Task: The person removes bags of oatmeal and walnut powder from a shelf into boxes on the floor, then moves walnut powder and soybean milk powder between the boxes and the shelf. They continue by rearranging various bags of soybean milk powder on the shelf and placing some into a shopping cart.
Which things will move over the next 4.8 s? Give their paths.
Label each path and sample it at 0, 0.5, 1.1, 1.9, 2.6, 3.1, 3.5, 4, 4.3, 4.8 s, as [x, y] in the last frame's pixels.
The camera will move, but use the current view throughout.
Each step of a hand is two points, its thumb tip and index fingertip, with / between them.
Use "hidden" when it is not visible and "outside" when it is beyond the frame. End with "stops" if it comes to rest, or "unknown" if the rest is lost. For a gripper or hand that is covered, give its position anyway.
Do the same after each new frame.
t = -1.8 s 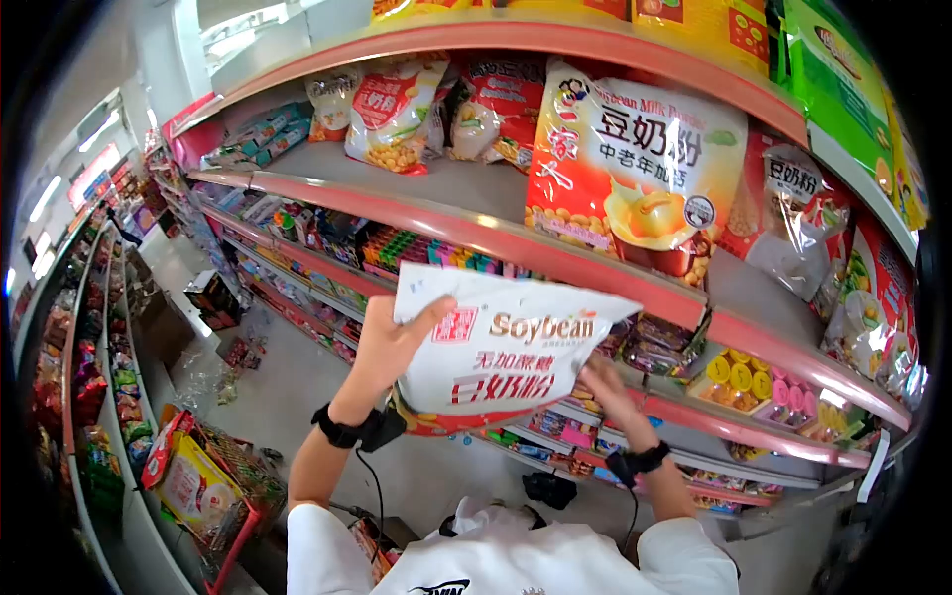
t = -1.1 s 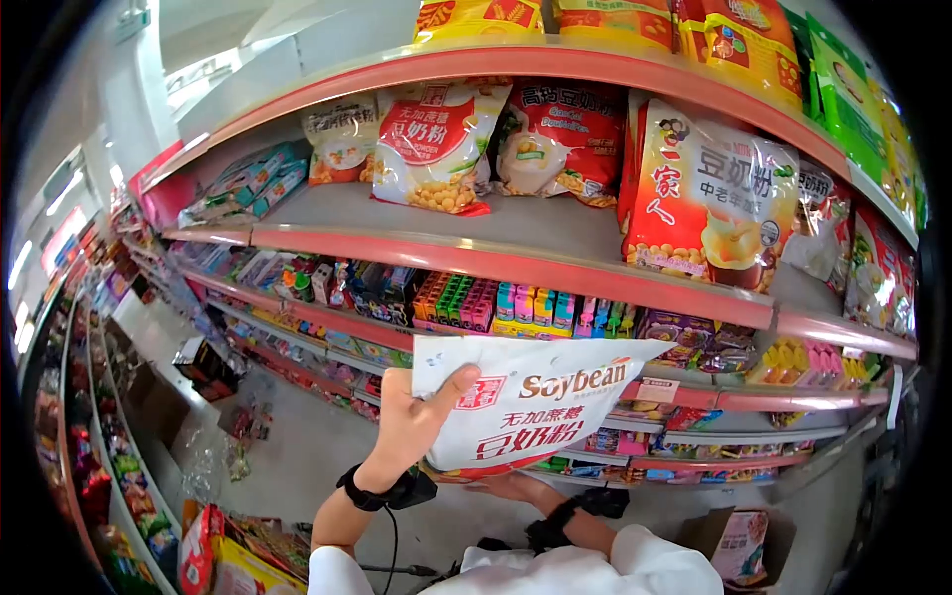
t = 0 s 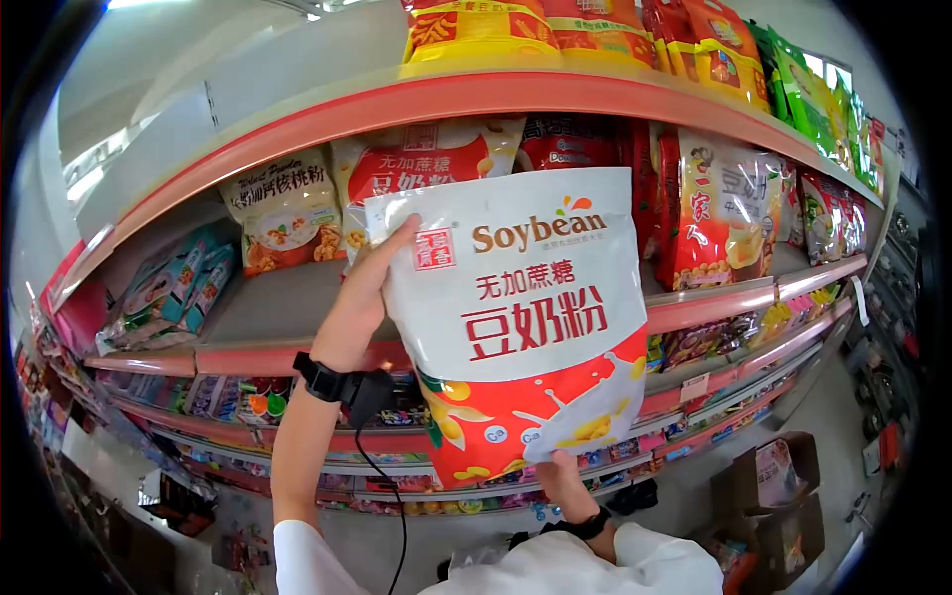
white and red Soybean milk powder bag: [524, 324] [592, 382] [647, 384] [575, 370] [336, 254] [396, 218] stops
cream soybean powder bag with red circle: [424, 167] [397, 208] [499, 197] [495, 194] [495, 194] [495, 194] [543, 206] [573, 215] [523, 208] [470, 266]
teal cereal bag: [156, 295] [156, 295] [156, 295] [156, 295] [156, 295] [156, 295] [156, 295] [156, 295] [155, 285] [131, 293]
teal cereal bag: [205, 292] [205, 292] [205, 292] [205, 292] [205, 292] [205, 292] [205, 292] [205, 292] [210, 281] [180, 284]
left hand: [411, 224]/[420, 221] [332, 176]/[339, 177] [500, 221]/[484, 193] [430, 200]/[449, 237] [255, 192]/[274, 193] [318, 156]/[332, 156] [316, 164]/[330, 177] [268, 291]/[263, 276] [203, 319]/[200, 298] [168, 314]/[168, 304]
right hand: [554, 452]/[542, 430] [552, 509]/[551, 458] [581, 520]/[591, 470] [557, 490]/[560, 457] [354, 313]/[349, 308] [450, 364]/[441, 363] [618, 232]/[645, 232] [646, 213]/[654, 212] [628, 241]/[640, 206] [572, 343]/[618, 299]

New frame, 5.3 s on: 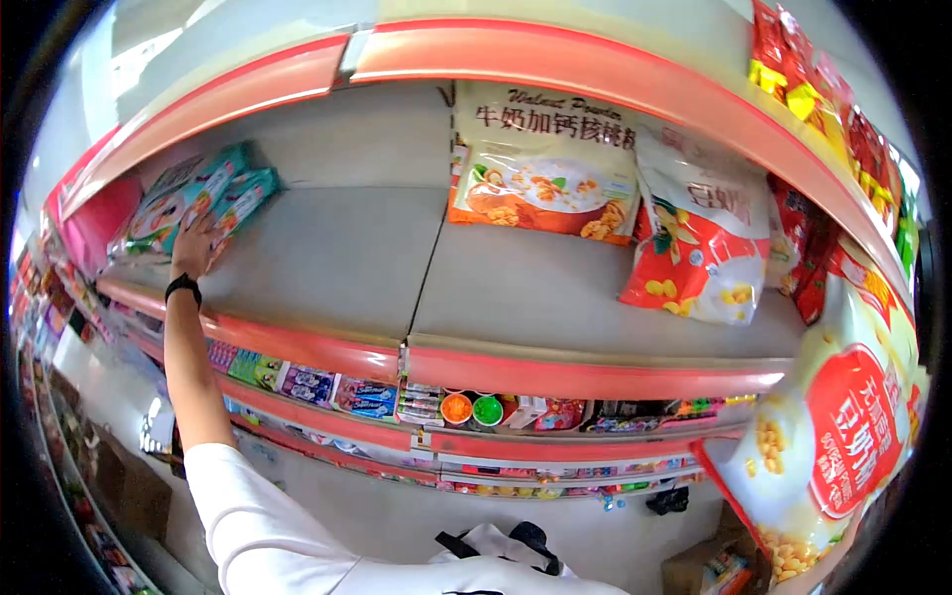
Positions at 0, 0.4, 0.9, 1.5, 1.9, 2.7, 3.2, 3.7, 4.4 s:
cream soybean powder bag with red circle: [826, 431] [582, 403] [273, 282] [365, 181] [346, 190] [379, 150] [379, 150] hidden hidden
teal cereal bag: [178, 205] [156, 217] [156, 217] [156, 217] [156, 217] hidden hidden hidden hidden
teal cereal bag: [238, 208] [221, 222] [221, 222] [221, 222] hidden hidden hidden hidden hidden
left hand: [221, 245]/[221, 232] [252, 289]/[295, 291] [181, 241]/[234, 261] [304, 118]/[317, 117] [271, 128]/[287, 127] [412, 191]/[420, 189] [710, 290]/[710, 297] [826, 479]/[825, 466] [817, 541]/[814, 542]
right hand: [852, 523]/[864, 490] [749, 439]/[713, 418] [381, 248]/[369, 224] [408, 135]/[421, 142] [377, 174]/[400, 174] [421, 496]/[433, 457] outside/[707, 582] [798, 553]/[803, 544] [785, 583]/[781, 587]

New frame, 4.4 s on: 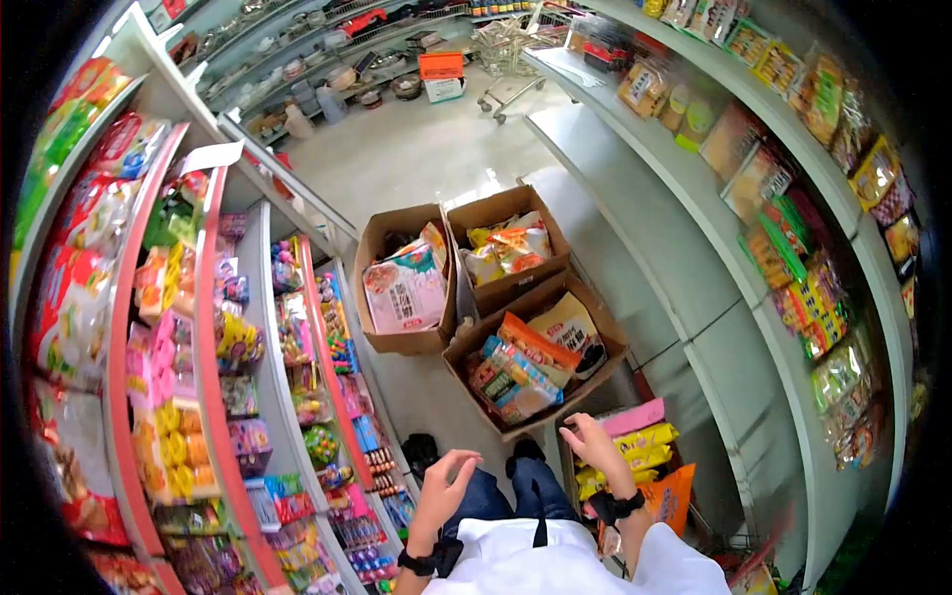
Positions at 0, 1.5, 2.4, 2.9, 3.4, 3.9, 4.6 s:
cream and orange soy milk powder bag: [513, 247] [480, 214] [425, 225] [437, 245] [422, 281] [437, 320] [445, 327]
beige black sesame paste bag: [571, 333] [571, 333] [571, 333] [571, 333] [571, 333] [568, 332] [595, 370]
left hand: [472, 464]/[475, 460] [410, 278]/[399, 266] [409, 257]/[401, 241] [406, 282]/[400, 279] [419, 310]/[401, 309] [415, 344]/[410, 346] [433, 357]/[425, 364]
right hand: [561, 432]/[567, 423] [492, 218]/[496, 229] [442, 237]/[436, 242] [450, 255]/[447, 262] [503, 299]/[496, 310] [526, 324]/[525, 320] [591, 392]/[592, 394]

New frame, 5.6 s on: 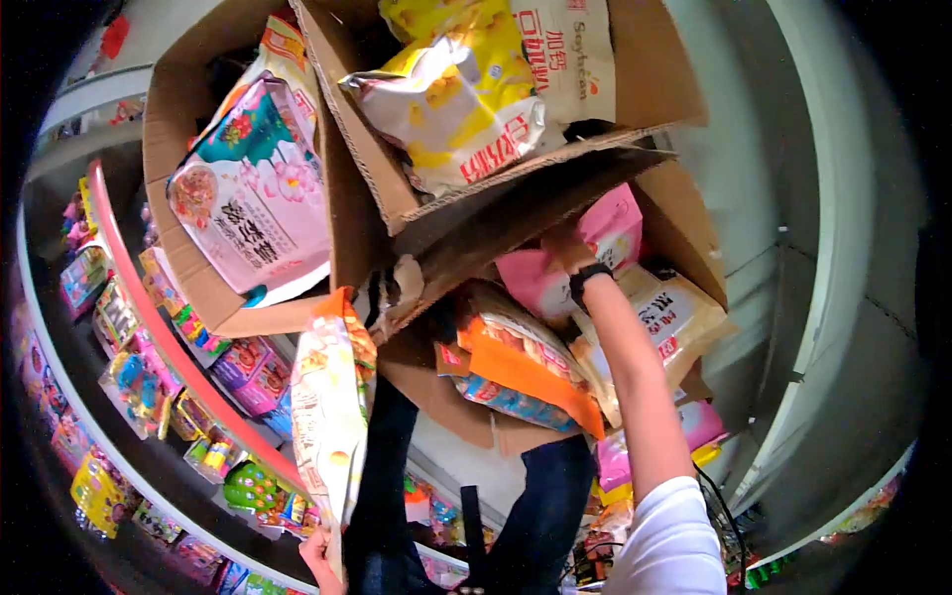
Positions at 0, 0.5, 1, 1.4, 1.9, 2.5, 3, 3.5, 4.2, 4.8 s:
cream and orange soy milk powder bag: [333, 409] [345, 403] [345, 416] [349, 420] [352, 410] [349, 419] [347, 432] [347, 437] [381, 496] [394, 492]
pink oatmeal bag: [577, 253] [628, 324] [597, 320] stops
orange-edged oatmeal bag: [521, 357] [521, 357] [517, 360] [523, 362] [522, 378] [551, 363] [525, 351] [618, 375] [576, 388] [576, 388]
blue-edged oatmeal bag: [509, 400] [509, 400] [509, 400] [509, 400] [509, 400] [481, 363] [523, 392] [659, 279] [628, 300] [638, 291]
red soy milk powder bag with gold top: hidden [505, 271] [505, 271] [505, 271] [505, 271] [505, 271] [505, 271] [505, 271] [505, 271] [523, 278]
left hand: [329, 531]/[329, 546] [363, 532]/[357, 550] [358, 529]/[354, 544] [357, 529]/[352, 543] [359, 524]/[356, 540] [356, 527]/[360, 520] [357, 521]/[359, 529] [361, 522]/[363, 526] [401, 550]/[405, 561] [408, 539]/[417, 547]
right hand: [545, 260]/[541, 239] [607, 372]/[614, 363] [505, 343]/[525, 338] [479, 419]/[517, 368] [431, 371]/[460, 331] [492, 359]/[496, 356] [610, 478]/[611, 473] [718, 383]/[711, 389] [570, 454]/[586, 443] [489, 342]/[496, 338]

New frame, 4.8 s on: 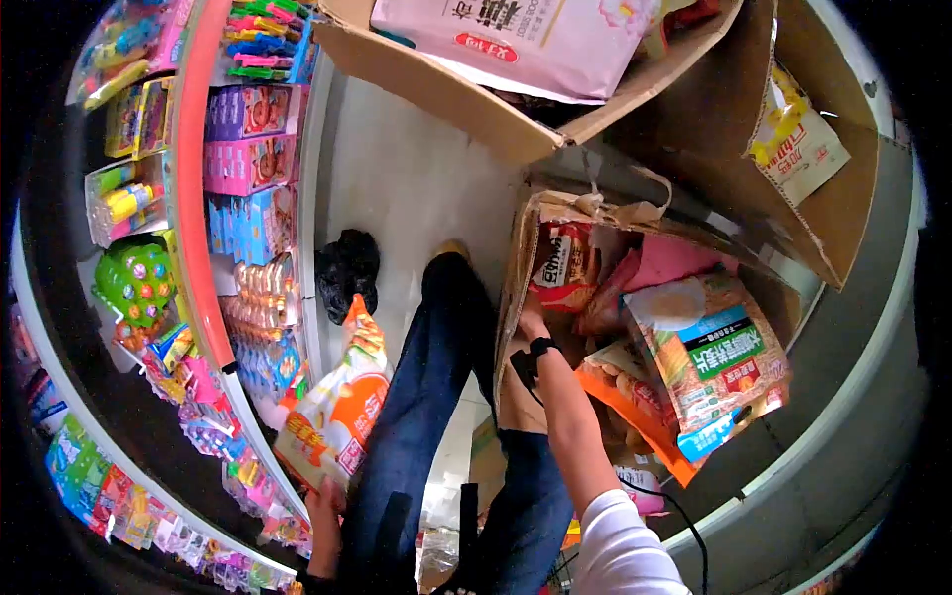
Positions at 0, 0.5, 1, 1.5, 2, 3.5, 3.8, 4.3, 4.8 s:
cream and orange soy milk powder bag: [336, 405] [339, 485] outside outside outside outside outside outside outside
red soy milk powder bag with gold top: [562, 268] [600, 327] hidden hidden hidden hidden hidden hidden hidden
left hand: [325, 478]/[332, 494] [323, 539]/[335, 550] outside outside outside outside outside outside outside
right hand: [511, 300]/[517, 301] [617, 479]/[621, 486] unknown

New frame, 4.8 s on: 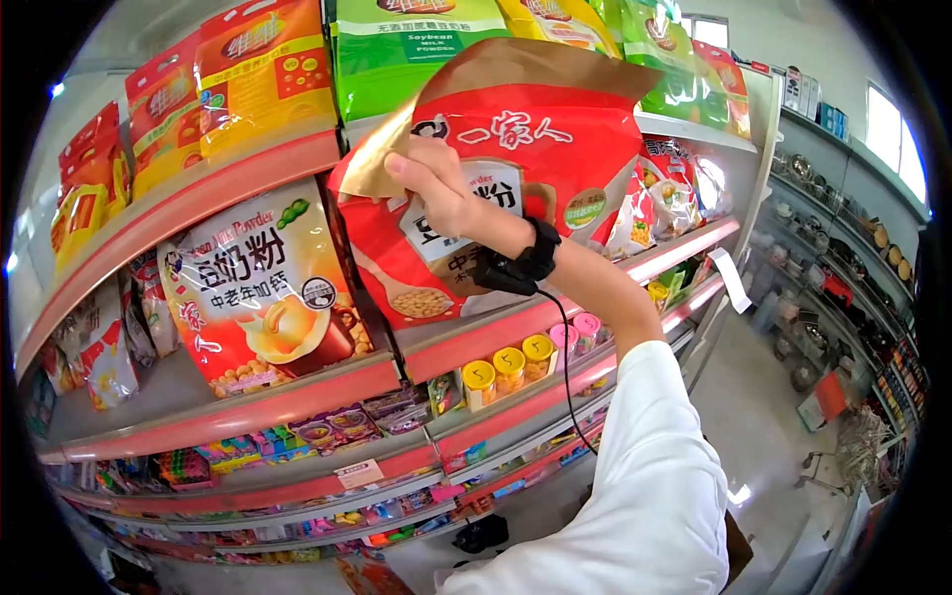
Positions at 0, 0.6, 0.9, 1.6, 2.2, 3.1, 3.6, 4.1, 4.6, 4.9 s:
cream and orange soy milk powder bag: [372, 577] [408, 581] [402, 579] [416, 574] [377, 567] outside [129, 579] hidden hidden hidden
red soy milk powder bag with gold top: [483, 201] [484, 236] [485, 253] [450, 230] [395, 267] [229, 363] hidden hidden hidden hidden
left hand: [375, 560]/[385, 580] [388, 569]/[396, 589] [382, 570]/[389, 590] [393, 567]/[405, 577] [353, 569]/[373, 583] [161, 568]/outside unknown
right hand: [387, 173]/[377, 194] [461, 263]/[456, 187] [465, 251]/[483, 214] [464, 241]/[473, 167] [372, 265]/[368, 220] outside/[277, 570] [174, 592]/[166, 568] [111, 544]/[104, 525] [89, 522]/[87, 510] unknown

